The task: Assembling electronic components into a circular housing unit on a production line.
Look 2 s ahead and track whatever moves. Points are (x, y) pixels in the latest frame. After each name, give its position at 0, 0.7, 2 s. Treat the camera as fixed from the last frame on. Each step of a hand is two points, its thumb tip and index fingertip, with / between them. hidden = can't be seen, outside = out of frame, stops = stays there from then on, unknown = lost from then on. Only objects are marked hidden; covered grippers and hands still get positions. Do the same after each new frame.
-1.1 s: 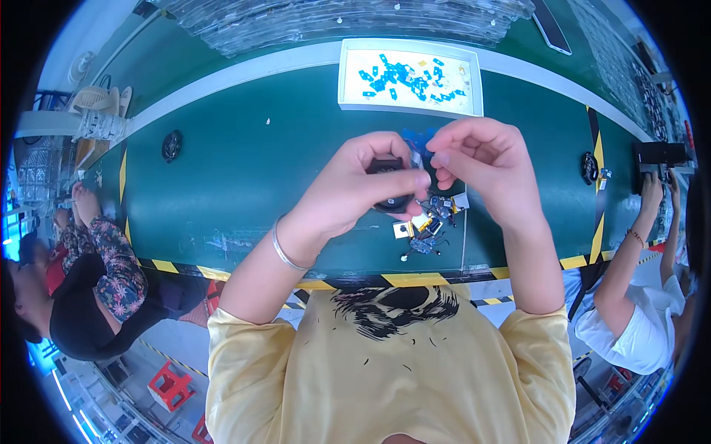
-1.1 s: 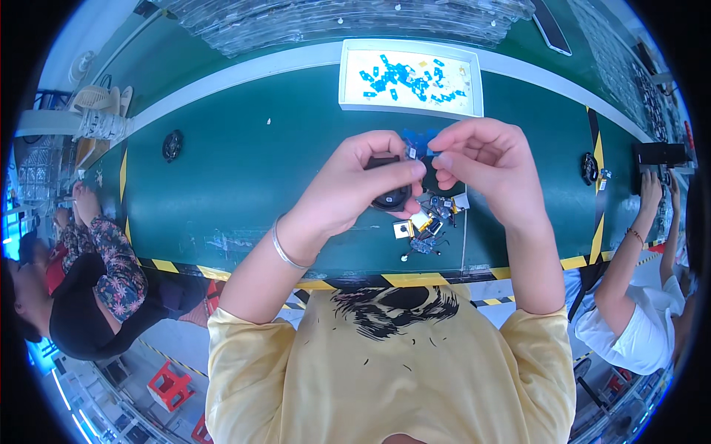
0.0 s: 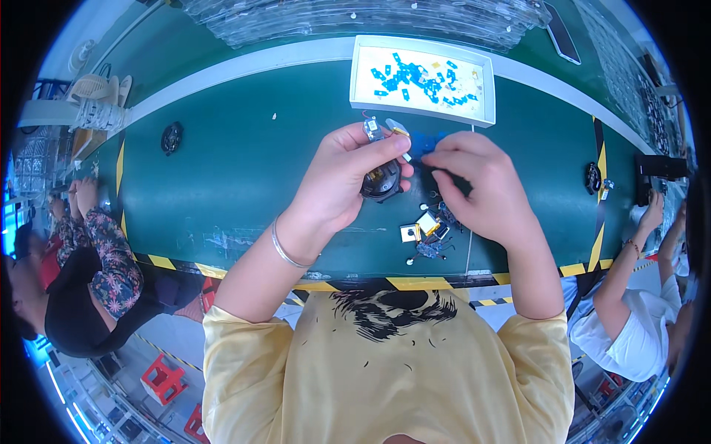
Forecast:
black circular housing with wired components: (380, 178) (414, 172) (446, 179)
left hand: (404, 139)/(406, 141) (414, 172)/(426, 139) (439, 185)/(435, 164)
right hand: (441, 173)/(436, 163) (441, 167)/(447, 158) (478, 150)/(476, 140)

